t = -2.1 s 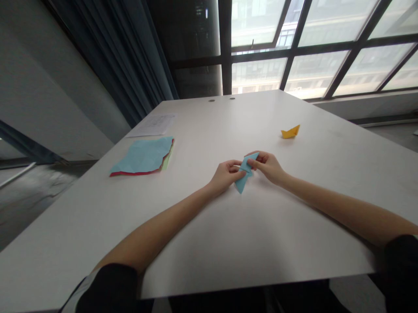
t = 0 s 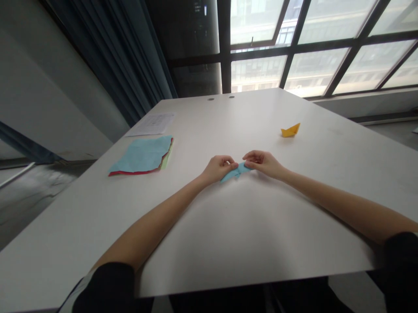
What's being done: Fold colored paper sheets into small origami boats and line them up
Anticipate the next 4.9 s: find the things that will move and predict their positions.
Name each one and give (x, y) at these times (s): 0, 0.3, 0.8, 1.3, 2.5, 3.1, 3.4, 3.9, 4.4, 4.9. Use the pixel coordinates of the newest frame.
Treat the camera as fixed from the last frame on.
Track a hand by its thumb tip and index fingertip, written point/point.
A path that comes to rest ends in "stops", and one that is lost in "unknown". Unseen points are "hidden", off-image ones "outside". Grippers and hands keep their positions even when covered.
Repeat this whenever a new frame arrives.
light blue paper boat: (238, 171) (237, 167) (242, 165) (241, 173) (246, 174) (245, 172) (245, 172) (297, 134) (305, 140) (302, 139)
left hand: (240, 165)/(235, 170) (237, 161)/(234, 166) (236, 167)/(235, 164) (233, 170)/(236, 169) (244, 176)/(239, 170) (244, 189)/(237, 154) (241, 189)/(234, 161) unknown
right hand: (245, 166)/(243, 161) (245, 168)/(243, 163) (247, 160)/(247, 164) (243, 179)/(240, 170) (246, 171)/(244, 170) (247, 172)/(243, 165) (247, 171)/(245, 170) (301, 131)/(300, 132) (310, 137)/(307, 138) (307, 137)/(303, 138)

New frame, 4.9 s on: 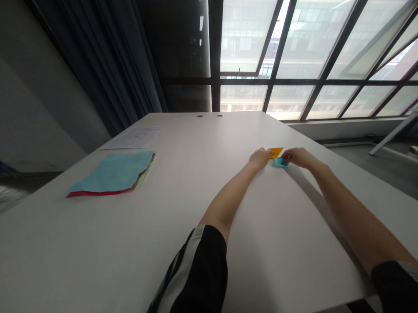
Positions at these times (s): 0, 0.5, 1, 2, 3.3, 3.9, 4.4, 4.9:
left hand: (269, 158)/(272, 154) (265, 153)/(266, 154) (266, 155)/(269, 153) (259, 153)/(265, 145) unknown
right hand: (285, 159)/(282, 160) (286, 159)/(282, 159) (284, 158)/(281, 158) (284, 159)/(283, 157) (233, 193)/(227, 176) (233, 192)/(226, 176) unknown

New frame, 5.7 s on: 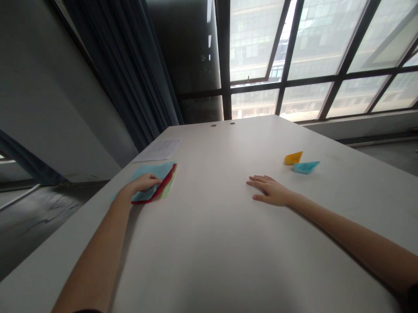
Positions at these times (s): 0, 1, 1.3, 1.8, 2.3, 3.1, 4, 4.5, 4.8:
light blue paper sheet: hidden (233, 187) (231, 197) (240, 191) (241, 191) (239, 188) (241, 202) (242, 202) (242, 196)
right hand: (254, 198)/(247, 183) (256, 199)/(248, 192) (253, 200)/(250, 196) (258, 187)/(254, 177) (259, 186)/(258, 179) (260, 184)/(259, 175) (266, 186)/(258, 189) (250, 198)/(245, 194) (248, 196)/(242, 189)

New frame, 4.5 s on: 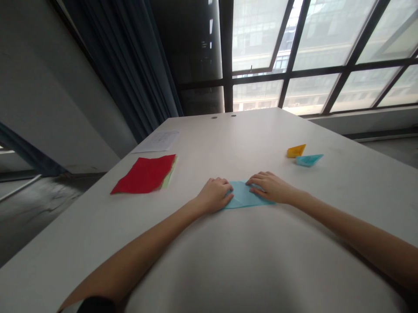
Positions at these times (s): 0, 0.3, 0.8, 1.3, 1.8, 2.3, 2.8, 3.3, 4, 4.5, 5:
light blue paper sheet: (243, 194) (243, 188) (243, 187) (241, 188) (240, 187) (239, 188) (242, 184) (238, 188) (242, 192) stops
left hand: (233, 194)/(233, 191) (240, 191)/(237, 185) (242, 195)/(236, 178) (223, 200)/(217, 177) unknown
right hand: (251, 189)/(246, 186) (249, 188)/(243, 181) (250, 196)/(244, 177) (261, 194)/(256, 172) (267, 202)/(254, 172) (262, 195)/(254, 188) (260, 171)/(258, 175) (263, 174)/(260, 169) (261, 183)/(261, 170) (260, 181)/(260, 177) (262, 177)/(261, 175)

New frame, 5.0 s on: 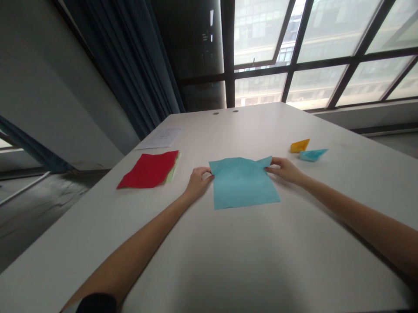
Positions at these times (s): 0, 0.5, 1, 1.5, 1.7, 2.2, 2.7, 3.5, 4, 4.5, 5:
left hand: (213, 176)/(213, 175) (215, 178)/(215, 176) (215, 181)/(217, 179) (210, 178)/(218, 179) (216, 178)/(219, 179) (236, 189)/(235, 175) (233, 191)/(228, 173) (222, 197)/(217, 171) (221, 197)/(216, 171) (221, 190)/(217, 170) (220, 187)/(215, 169)
right hand: (264, 169)/(262, 167) (262, 177)/(259, 171) (263, 173)/(260, 170) (271, 174)/(259, 178) (269, 174)/(258, 178) (247, 189)/(239, 177) (253, 193)/(244, 173) (265, 191)/(254, 169) (268, 190)/(254, 173) (262, 168)/(260, 169) (266, 158)/(268, 160)

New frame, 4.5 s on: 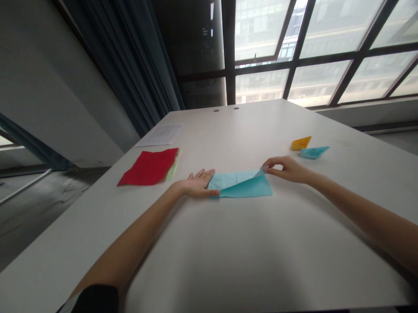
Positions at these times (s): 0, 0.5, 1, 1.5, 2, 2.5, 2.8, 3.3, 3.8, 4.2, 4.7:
light blue paper sheet: (240, 184) (245, 181) (245, 189) (245, 187) (247, 181) (252, 186) (258, 187) (247, 177) (243, 171) (245, 166) (246, 172)
left hand: (220, 194)/(215, 171) (219, 190)/(214, 170) (215, 186)/(217, 173) (216, 182)/(217, 172) (215, 177)/(220, 174) (218, 175)/(224, 175) (231, 188)/(233, 183) (236, 194)/(240, 180) (236, 189)/(238, 178) (236, 189)/(237, 180) (216, 171)/(213, 166)
right hand: (265, 170)/(262, 171) (268, 159)/(270, 161) (267, 167)/(266, 164) (264, 172)/(262, 166) (267, 169)/(265, 160) (263, 165)/(258, 152) (264, 159)/(264, 158) (261, 168)/(255, 168) (252, 176)/(245, 175) (268, 163)/(268, 153) (268, 166)/(267, 159)

